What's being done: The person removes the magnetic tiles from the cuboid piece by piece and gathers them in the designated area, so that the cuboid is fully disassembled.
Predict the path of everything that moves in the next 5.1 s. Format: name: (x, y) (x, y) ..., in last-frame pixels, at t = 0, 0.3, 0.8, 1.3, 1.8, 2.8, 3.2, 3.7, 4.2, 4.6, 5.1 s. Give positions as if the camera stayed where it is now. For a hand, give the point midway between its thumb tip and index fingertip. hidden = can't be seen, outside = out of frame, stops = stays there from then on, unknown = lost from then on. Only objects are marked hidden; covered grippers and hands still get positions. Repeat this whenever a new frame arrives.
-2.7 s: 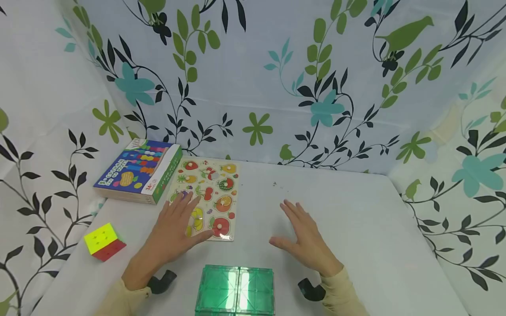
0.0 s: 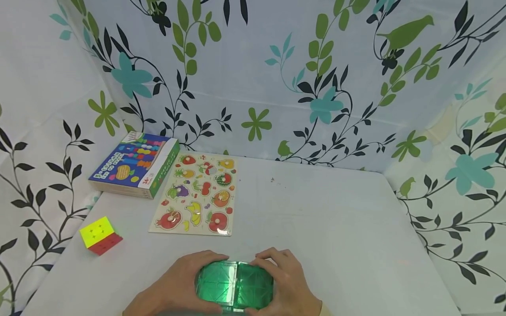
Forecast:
green square magnetic tile: (255, 285) (259, 275) (289, 215) (291, 183) stops
right hand: (242, 285) (249, 273) (280, 215) (283, 184) (282, 183) (282, 182) (279, 195) (264, 266) (262, 286) stops

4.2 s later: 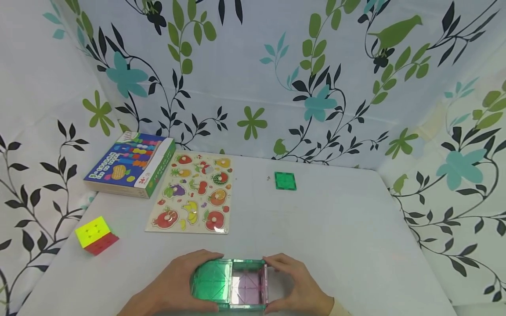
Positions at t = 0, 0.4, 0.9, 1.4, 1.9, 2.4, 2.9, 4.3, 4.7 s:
pink square magnetic tile: (264, 284) (264, 283) (264, 282) (265, 282) (267, 282) (287, 253) (309, 207) (313, 183) (313, 183)
right hand: (259, 282) (260, 282) (260, 283) (260, 282) (262, 282) (281, 252) (301, 208) (304, 184) (304, 184)

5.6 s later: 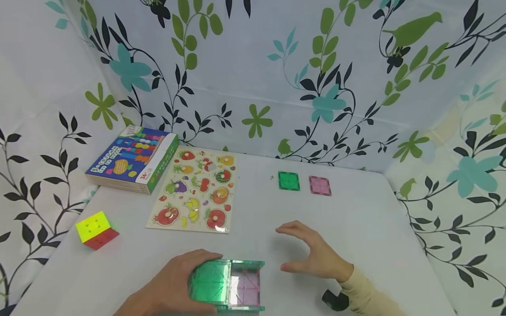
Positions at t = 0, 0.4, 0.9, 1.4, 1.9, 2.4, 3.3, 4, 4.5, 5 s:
green square magnetic tile: (246, 308) (246, 308) (246, 309) (246, 309) (262, 299) (303, 249) (353, 202) (352, 192) (351, 190) (350, 188)
right hand: (275, 247) (243, 308) (230, 311) (240, 304) (256, 293) (299, 238) (344, 188) (343, 182) (338, 190) (339, 189)

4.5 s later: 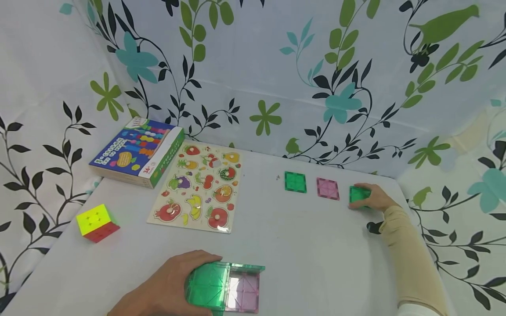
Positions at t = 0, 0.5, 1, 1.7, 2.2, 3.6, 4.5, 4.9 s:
green square magnetic tile: (247, 269) (247, 269) (247, 269) (247, 269) (247, 268) (295, 224) (296, 216) (295, 215)
right hand: (347, 195) (348, 194) (350, 193) (293, 231) (241, 267) (289, 212) (285, 216) (284, 215)

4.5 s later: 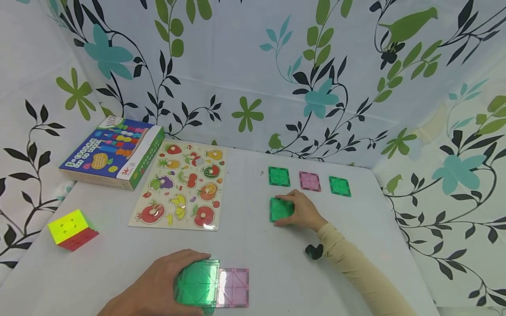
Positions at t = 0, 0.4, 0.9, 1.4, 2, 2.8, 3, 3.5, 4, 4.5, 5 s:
pink square magnetic tile: (233, 288) (233, 288) (233, 288) (233, 288) (233, 289) (234, 288) (234, 289) (266, 253) (300, 219) (317, 212) (318, 213)
right hand: (271, 211) (270, 209) (270, 210) (254, 227) (223, 293) (224, 292) (226, 289) (258, 253) (292, 219) (309, 213) (309, 214)

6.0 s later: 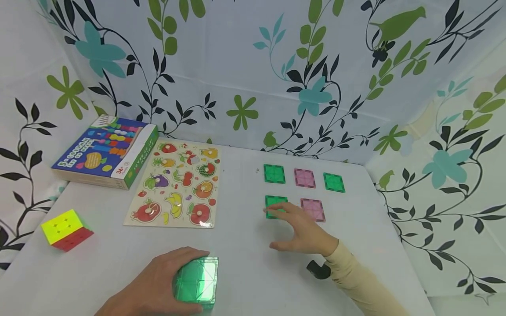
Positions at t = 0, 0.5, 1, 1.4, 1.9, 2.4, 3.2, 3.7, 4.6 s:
green square magnetic tile: (196, 280) (196, 280) (197, 281) (196, 280) (197, 281) (196, 281) (244, 245) (313, 213) (344, 213)
left hand: (204, 277) (203, 276) (195, 279) stops
right hand: (263, 228) (210, 279) (197, 281) (190, 281) (192, 280) (191, 282) (240, 246) (305, 216) (338, 214)

